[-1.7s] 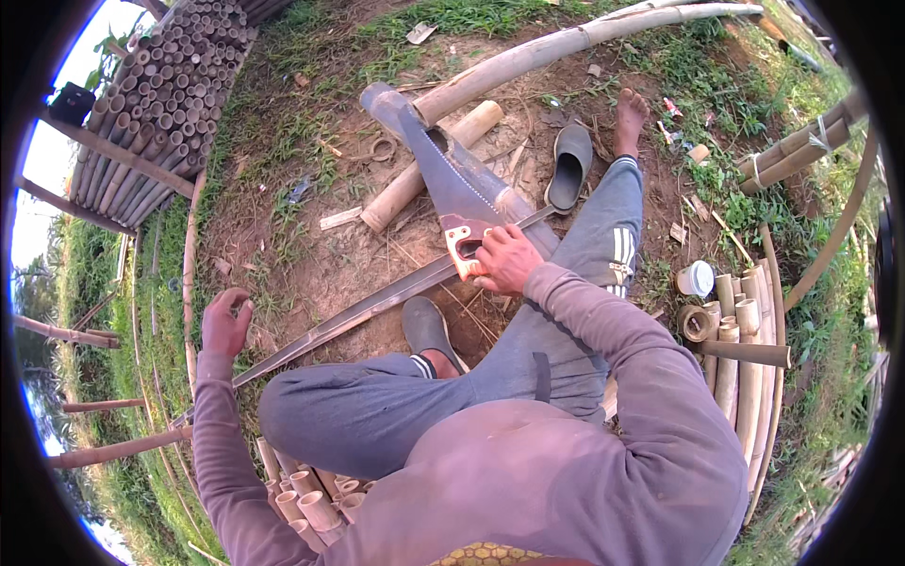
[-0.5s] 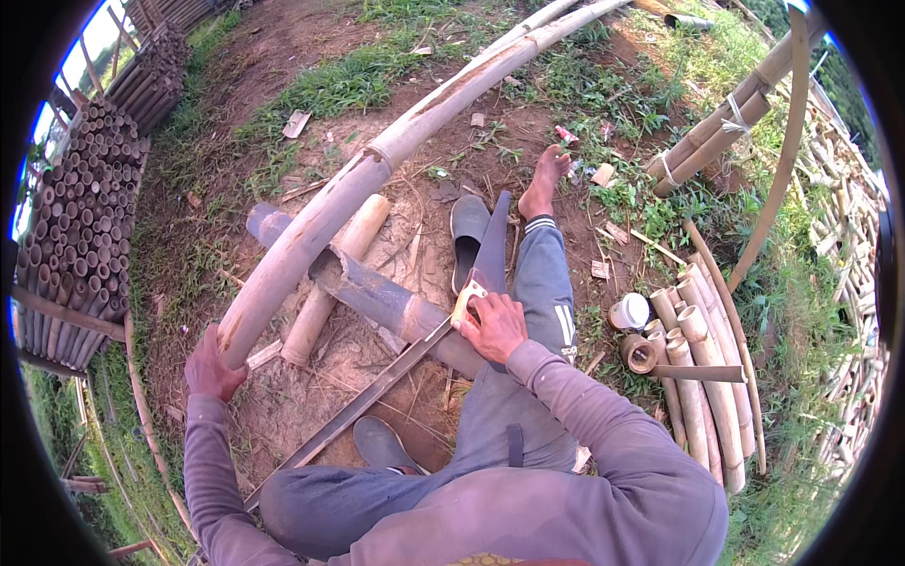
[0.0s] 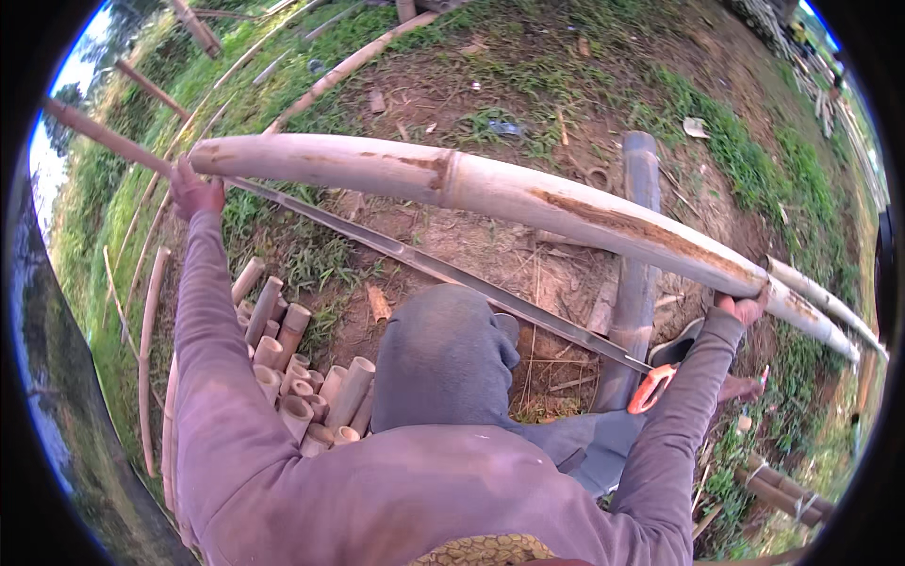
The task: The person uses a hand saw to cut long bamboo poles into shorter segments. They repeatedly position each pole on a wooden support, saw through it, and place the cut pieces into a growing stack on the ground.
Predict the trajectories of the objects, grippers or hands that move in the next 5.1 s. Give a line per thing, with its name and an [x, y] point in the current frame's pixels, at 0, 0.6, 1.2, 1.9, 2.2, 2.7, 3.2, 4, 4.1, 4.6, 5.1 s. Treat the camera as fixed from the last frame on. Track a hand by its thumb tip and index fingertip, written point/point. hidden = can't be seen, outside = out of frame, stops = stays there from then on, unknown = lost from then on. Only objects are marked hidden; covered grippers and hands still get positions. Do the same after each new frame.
hand saw with orange handle: [639, 376] [639, 376] [639, 376] [639, 376] [639, 376] [639, 376] [639, 376] [687, 378] [687, 383] [674, 385] [680, 370]
long thick bamboo pole: [566, 207] [555, 193] [458, 186] [458, 186] [458, 186] [458, 186] [458, 186] [596, 222] [599, 223] [583, 214] [590, 218]
long split bamboo strip: [410, 255] [410, 255] [376, 254] [407, 240] [398, 238] [387, 227] [466, 172] [557, 197] [561, 200] [536, 194] [528, 192]
left hand: [210, 176]/[183, 153] [293, 137]/[304, 142] [325, 227]/[319, 237] [313, 203]/[329, 197] [299, 202]/[312, 197] [290, 199]/[303, 193] [433, 185]/[425, 159] [467, 187]/[476, 172] [467, 184]/[477, 170] [460, 181]/[469, 165] [468, 183]/[475, 169]
right hand: [770, 284]/[758, 265] [653, 268]/[683, 229] [574, 306]/[583, 272] [596, 327]/[608, 304] [582, 313]/[590, 288] [561, 300]/[569, 274] [578, 219]/[592, 202] [635, 385]/[654, 381] [629, 393]/[647, 387] [658, 404]/[685, 403] [649, 420]/[677, 405]

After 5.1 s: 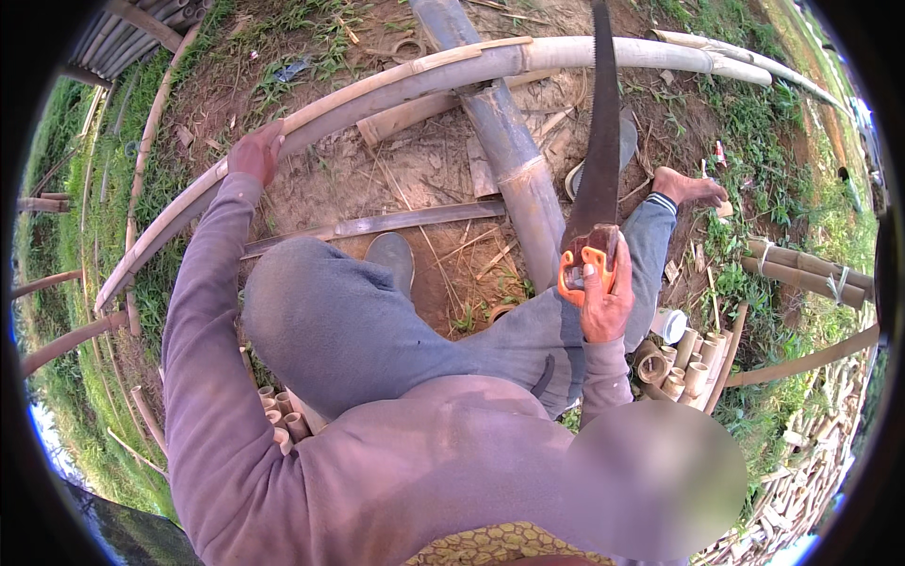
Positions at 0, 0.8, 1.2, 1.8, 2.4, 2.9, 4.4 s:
hand saw with orange handle: [597, 191] [538, 188] [543, 196] [573, 232] [640, 177] [583, 118] [566, 124]
long thick bamboo pole: [410, 88] [406, 87] [411, 90] [409, 88] [415, 77] [438, 70] [406, 77]
long split bamboo strip: [311, 110] [306, 112] [309, 114] [305, 119] [353, 183] stops
left hand: [279, 138]/[279, 121] [276, 137]/[279, 119] [278, 139]/[280, 121] [266, 145]/[267, 129] [359, 125]/[361, 75] [400, 112]/[399, 73] [509, 54]/[486, 49]
right hand: [593, 264]/[620, 233] [554, 264]/[567, 226] [560, 272]/[570, 234] [602, 300]/[615, 260] [657, 271]/[686, 237] [605, 178]/[620, 160] [593, 187]/[611, 164]

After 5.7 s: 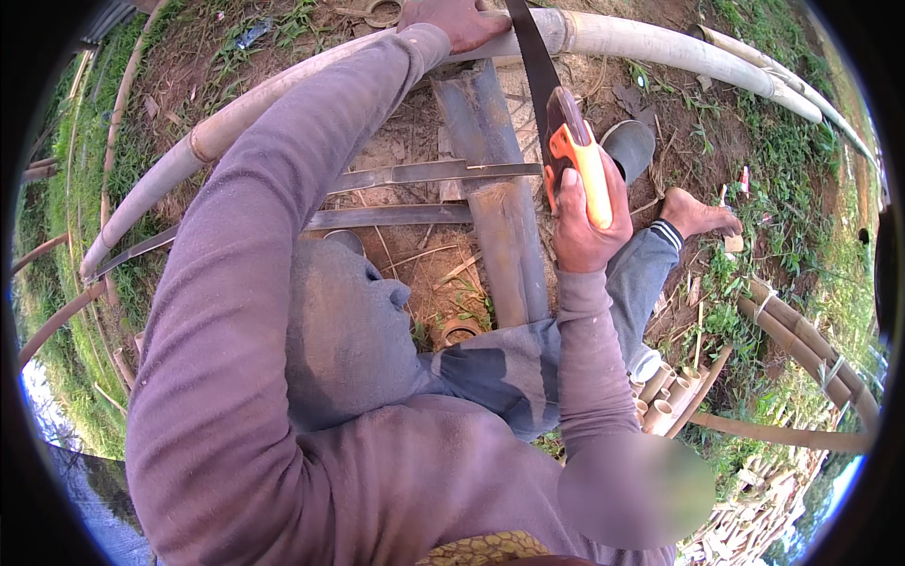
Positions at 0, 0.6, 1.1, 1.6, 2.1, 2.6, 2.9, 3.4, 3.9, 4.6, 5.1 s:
hand saw with orange handle: [549, 92] [539, 59] [543, 49] [550, 62] [558, 140] [573, 192] [526, 18] [532, 22] [549, 71] [529, 24] [544, 42]
long thick bamboo pole: [346, 59] [339, 63] [378, 59] [376, 58] [375, 62] [370, 61] [374, 55] stops
left hand: [509, 21]/[468, 11] [500, 22]/[471, 1] [341, 99]/[327, 60] [345, 97]/[333, 59] [337, 96]/[324, 62] [338, 98]/[327, 62] [339, 94]/[329, 59] [341, 94]/[337, 55] [344, 96]/[340, 58] [336, 94]/[331, 54] [343, 94]/[341, 50]
right hand: [567, 176]/[594, 150] [556, 138]/[580, 113] [567, 122]/[585, 111] [578, 139]/[585, 145] [581, 252]/[589, 244] [585, 308]/[593, 299] [557, 58]/[565, 68] [561, 56]/[569, 65] [578, 151]/[584, 155] [552, 54]/[560, 59] [570, 92]/[578, 100]

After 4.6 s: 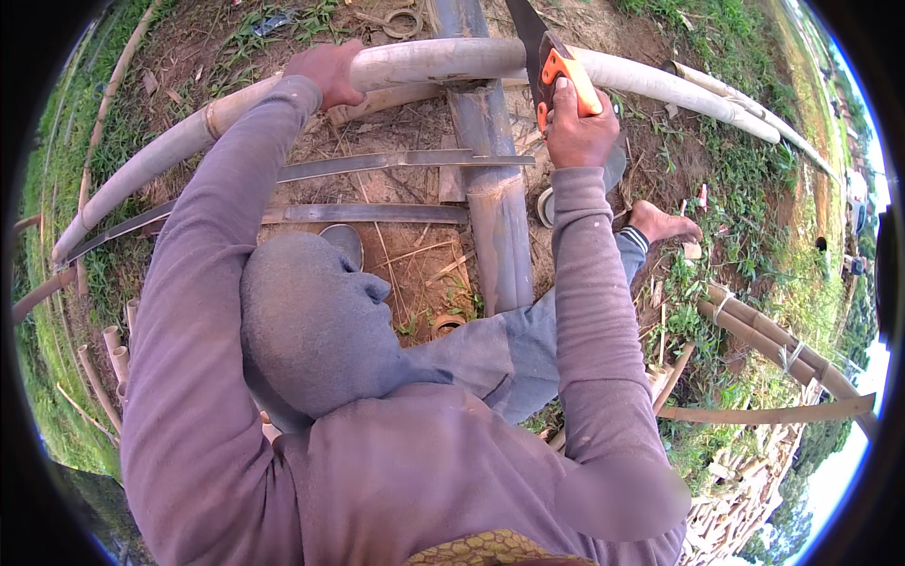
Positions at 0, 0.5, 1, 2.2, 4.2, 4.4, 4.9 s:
hand saw with orange handle: [542, 54] [547, 70] [548, 144] [540, 105] [532, 118] [534, 149] [538, 192]
right hand: [558, 80]/[562, 85] [567, 112]/[572, 119] [571, 235]/[576, 237] [566, 175]/[569, 180] [557, 176]/[560, 179] [564, 226]/[566, 228] [558, 281]/[563, 280]

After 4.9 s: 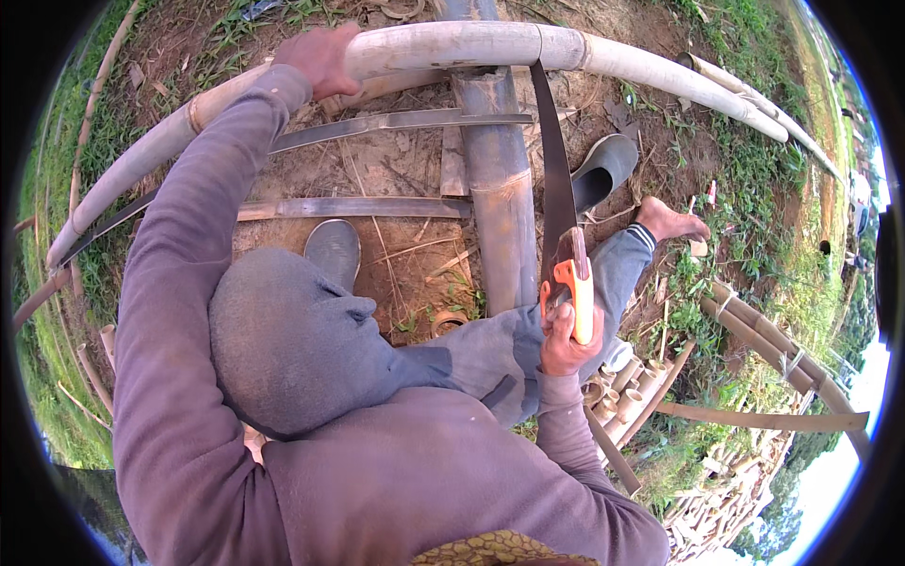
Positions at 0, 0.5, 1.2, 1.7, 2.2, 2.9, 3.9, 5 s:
hand saw with orange handle: [560, 205] [555, 150] [561, 203] [556, 171] [555, 135] [562, 193] [542, 269] [542, 269]
long thick bamboo pole: [385, 50] [388, 47] [383, 49] [384, 50] [386, 46] [254, 88] [232, 108] [164, 448]
left hand: [352, 85]/[353, 43] [351, 80]/[352, 39] [347, 83]/[354, 37] [351, 82]/[354, 40] [352, 77]/[354, 34] [245, 64]/[195, 66] [137, 187]/[165, 169] [162, 437]/[154, 439]
right hand: [567, 289]/[572, 287] [566, 214]/[569, 215] [570, 280]/[573, 279] [574, 240]/[575, 243] [573, 201]/[573, 205] [550, 268]/[572, 256] [706, 69]/[687, 68] [279, 87]/[299, 25]

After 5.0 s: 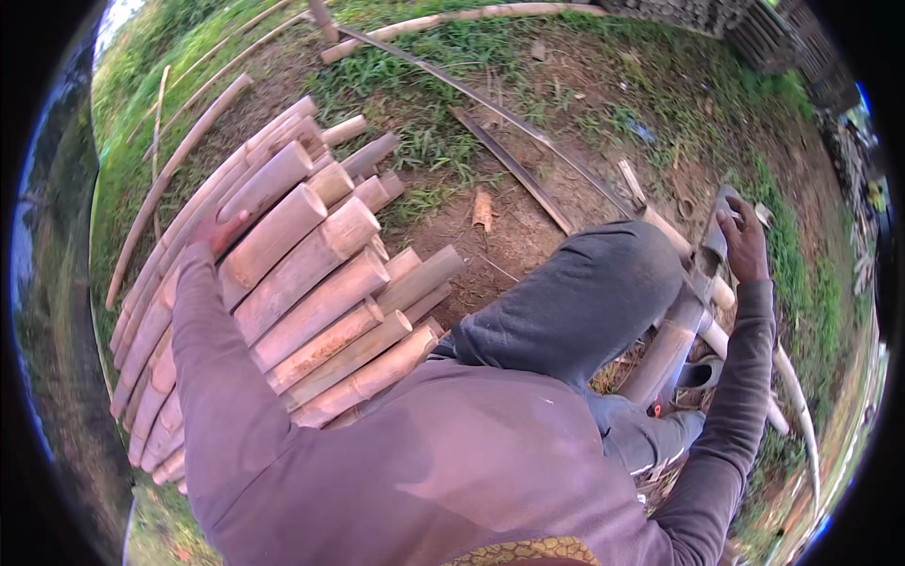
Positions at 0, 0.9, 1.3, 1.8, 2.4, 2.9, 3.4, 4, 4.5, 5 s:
hand saw with orange handle: [665, 393] [693, 364] [688, 364] [691, 362] [684, 358] [677, 353] [677, 353] [677, 353] [666, 369] [659, 380]
short split bamboo strip: [526, 181] [526, 181] [526, 181] [526, 181] [526, 181] [523, 244] [553, 197] [574, 188] [580, 189] [572, 165]
shorter thick bamboo pole section: [718, 344] [718, 344] [735, 357] [774, 325] [663, 204] [657, 179] [657, 179] [657, 179] [657, 179] [708, 249]
left hand: [241, 216]/[217, 208] [695, 265]/[709, 257] [691, 327]/[706, 311] [727, 236]/[748, 228] [490, 62]/[497, 36] [551, 242]/[562, 230] [568, 175]/[581, 173] [565, 160]/[581, 153] [617, 186]/[625, 176] [606, 173]/[615, 166]
right hand: [716, 214]/[720, 200] [659, 372]/[662, 378] [652, 364]/[651, 365] [657, 371]/[660, 374] [662, 360]/[678, 353] [605, 323]/[618, 309] [653, 284]/[663, 268] [671, 238]/[677, 223] [667, 224]/[674, 216] [662, 405]/[664, 408]

